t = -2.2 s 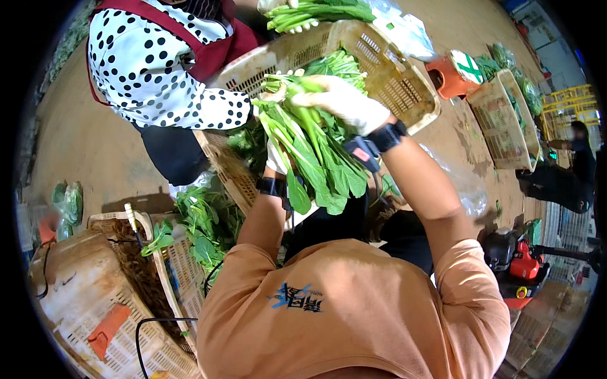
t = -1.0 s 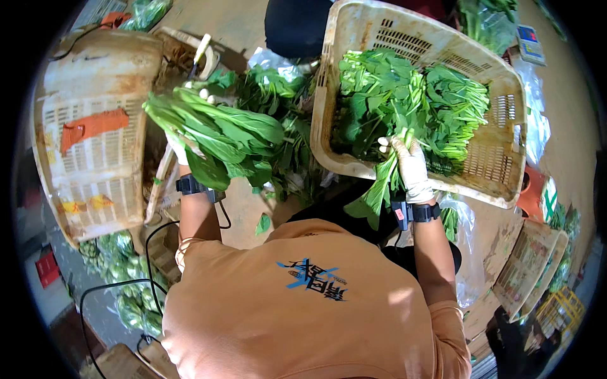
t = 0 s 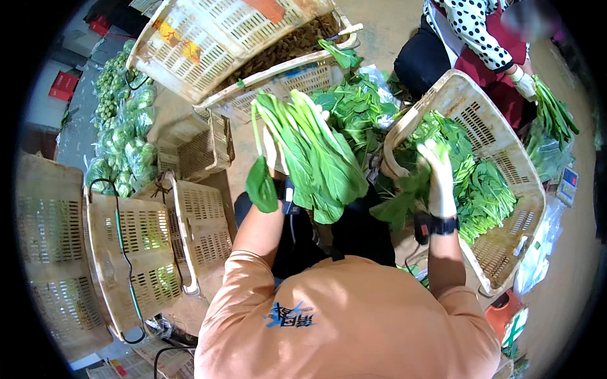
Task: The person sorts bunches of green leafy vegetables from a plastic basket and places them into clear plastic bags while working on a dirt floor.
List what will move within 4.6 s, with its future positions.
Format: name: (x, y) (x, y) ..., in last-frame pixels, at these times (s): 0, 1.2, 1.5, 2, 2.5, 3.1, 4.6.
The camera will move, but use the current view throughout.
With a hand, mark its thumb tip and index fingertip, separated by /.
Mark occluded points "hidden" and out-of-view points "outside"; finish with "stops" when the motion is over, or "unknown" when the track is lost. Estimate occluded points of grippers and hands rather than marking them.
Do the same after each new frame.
large bunch of leafy greens: (308, 152) (309, 139) (321, 137) (326, 128) (327, 132) (332, 129) (317, 135)
small bunch of leafy greens: (413, 185) (340, 129) hidden hidden hidden (375, 97) (354, 114)
left hand: (266, 110)/(309, 103) (279, 107)/(297, 107) (302, 112)/(310, 106) (307, 107)/(315, 103) (312, 118)/(323, 115) (311, 114)/(322, 110) (315, 128)/(320, 110)
right hand: (426, 147)/(429, 143) (311, 92)/(307, 96) (324, 99)/(313, 91) (328, 92)/(317, 83) (333, 105)/(321, 99) (356, 71)/(348, 71) (338, 102)/(332, 85)

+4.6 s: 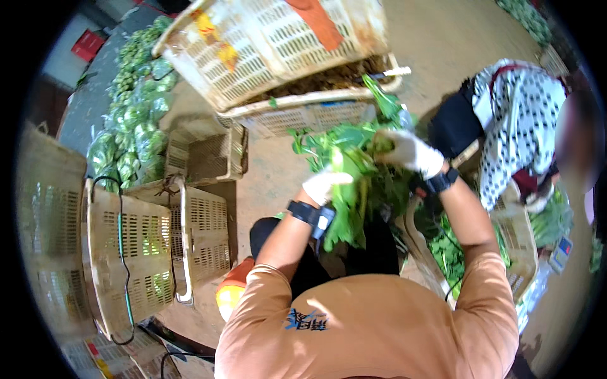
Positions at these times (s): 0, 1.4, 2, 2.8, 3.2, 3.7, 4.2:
large bunch of leafy greens: (348, 185) (351, 177) (352, 190) (366, 178) (366, 194) (367, 180) (332, 161)
small bunch of leafy greens: (391, 175) (415, 173) (391, 168) (442, 156) (420, 176) (458, 188) outside
left hand: (349, 180)/(356, 158) (334, 153)/(341, 146) (343, 165)/(351, 161) (343, 142)/(357, 142) (366, 165)/(384, 151) (368, 166)/(371, 157) (334, 120)/(345, 120)
right hand: (379, 159)/(375, 139) (419, 128)/(415, 117) (375, 149)/(368, 140) (459, 120)/(455, 109) (415, 152)/(409, 141) (464, 156)/(463, 144) outside

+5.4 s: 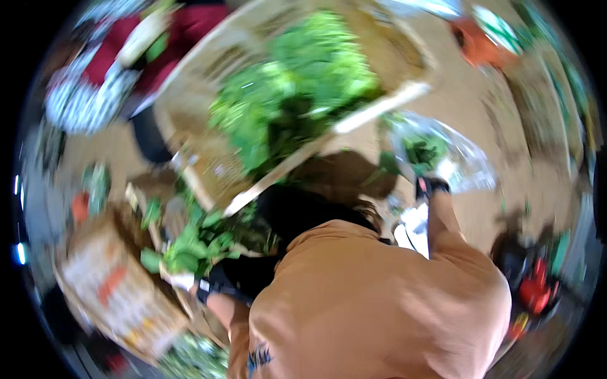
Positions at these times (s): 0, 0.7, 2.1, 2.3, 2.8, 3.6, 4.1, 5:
large bunch of leafy greens: (193, 251) (201, 251) (182, 248) (182, 250) (186, 249) (194, 245) (189, 233) (194, 275)
handful of leafy green stalks: hidden (146, 236) (172, 228) (175, 225) (172, 232) (179, 228) (173, 198) hidden
left hand: (160, 261)/(163, 247) (179, 258)/(174, 246) (156, 238)/(151, 223) (156, 240)/(151, 223) (164, 247)/(160, 227) (175, 238)/(164, 222) (169, 233)/(166, 222) (180, 282)/(176, 281)
right hand: (438, 152)/(445, 150) (144, 239)/(142, 233) (158, 232)/(157, 225) (154, 223)/(157, 218) (162, 240)/(160, 233) (167, 234)/(163, 227) (147, 185)/(141, 174) (166, 261)/(163, 257)

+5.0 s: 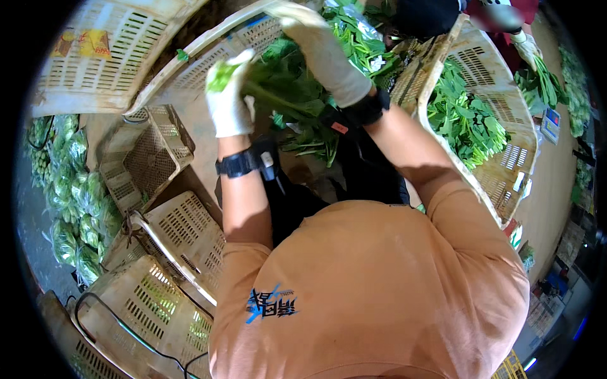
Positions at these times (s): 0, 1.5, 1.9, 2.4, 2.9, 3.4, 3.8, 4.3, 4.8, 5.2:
large bunch of leafy greens: (270, 87) (248, 85) (312, 71) (317, 62) (321, 54) (310, 51) (313, 54) (298, 74) (332, 66) (320, 102)
leafy green sprig: hidden (335, 80) (363, 69) hidden hidden hidden hidden hidden hidden hidden
left hand: (240, 64)/(228, 56) (248, 57)/(244, 51) (322, 47)/(326, 30) (264, 24)/(274, 19) (253, 27)/(261, 14) (261, 27)/(273, 17) (257, 37)/(256, 20) (227, 63)/(229, 43) (313, 33)/(315, 22) (310, 64)/(312, 52)
right hand: (293, 28)/(287, 21) (347, 61)/(343, 61) (371, 46)/(363, 46) (389, 70)/(380, 62) (369, 55)/(369, 39) (359, 53)/(369, 43) (379, 101)/(383, 97) (426, 28)/(421, 27) (328, 38)/(335, 26) (333, 68)/(341, 64)

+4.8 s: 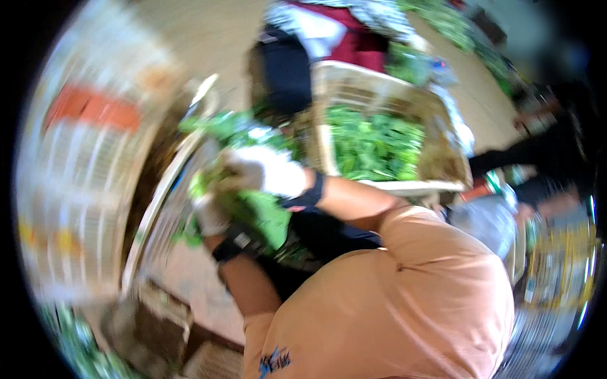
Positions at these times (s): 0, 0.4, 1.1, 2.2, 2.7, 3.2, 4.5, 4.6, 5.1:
large bunch of leafy greens: (242, 199) (253, 229) (239, 258) (341, 182) (378, 179) (397, 158) (242, 227) (244, 234) (257, 232)
clear plastic bag: hidden (425, 224) (425, 224) (425, 224) (425, 224) (454, 208) (289, 187) (297, 192) (344, 174)
left hand: (214, 180)/(211, 169) (228, 204)/(224, 192) (219, 252)/(207, 218) (357, 162)/(348, 140) (372, 165)/(366, 150) (401, 171)/(402, 158) (248, 217)/(241, 197) (253, 227)/(244, 205) (262, 228)/(258, 208)
right hand: (225, 185)/(223, 171) (243, 200)/(248, 192) (260, 226)/(263, 214) (325, 212)/(347, 157) (402, 204)/(402, 180) (455, 206)/(450, 204) (355, 216)/(340, 225) (360, 221)/(347, 223) (419, 197)/(408, 200)

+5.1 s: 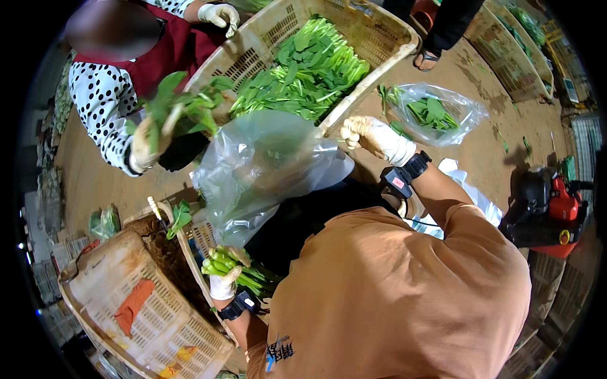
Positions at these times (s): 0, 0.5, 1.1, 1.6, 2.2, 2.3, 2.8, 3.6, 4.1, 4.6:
large bunch of leafy greens: (242, 273) (244, 286) (243, 293) (233, 249) (237, 277) (242, 275) (241, 207) (294, 165) (261, 111) (393, 156)
clear plastic bag: (266, 171) (250, 194) (259, 208) (232, 195) (235, 198) (239, 163) (315, 136) (208, 133) (325, 110) (440, 141)
left hand: (241, 270)/(233, 257) (246, 284)/(242, 271) (235, 283)/(225, 273) (226, 239)/(205, 234) (212, 292)/(196, 287) (218, 293)/(202, 286) (214, 194)/(204, 183) (256, 137)/(258, 126) (182, 126)/(201, 107) (351, 124)/(361, 131)
right hand: (348, 124)/(340, 136) (309, 153)/(308, 164) (284, 172)/(281, 176) (204, 230)/(209, 233) (232, 122)/(230, 117) (252, 67)/(252, 68) (380, 91)/(367, 53) (305, 93)/(282, 91) (450, 115)/(438, 101) (524, 119)/(514, 112)

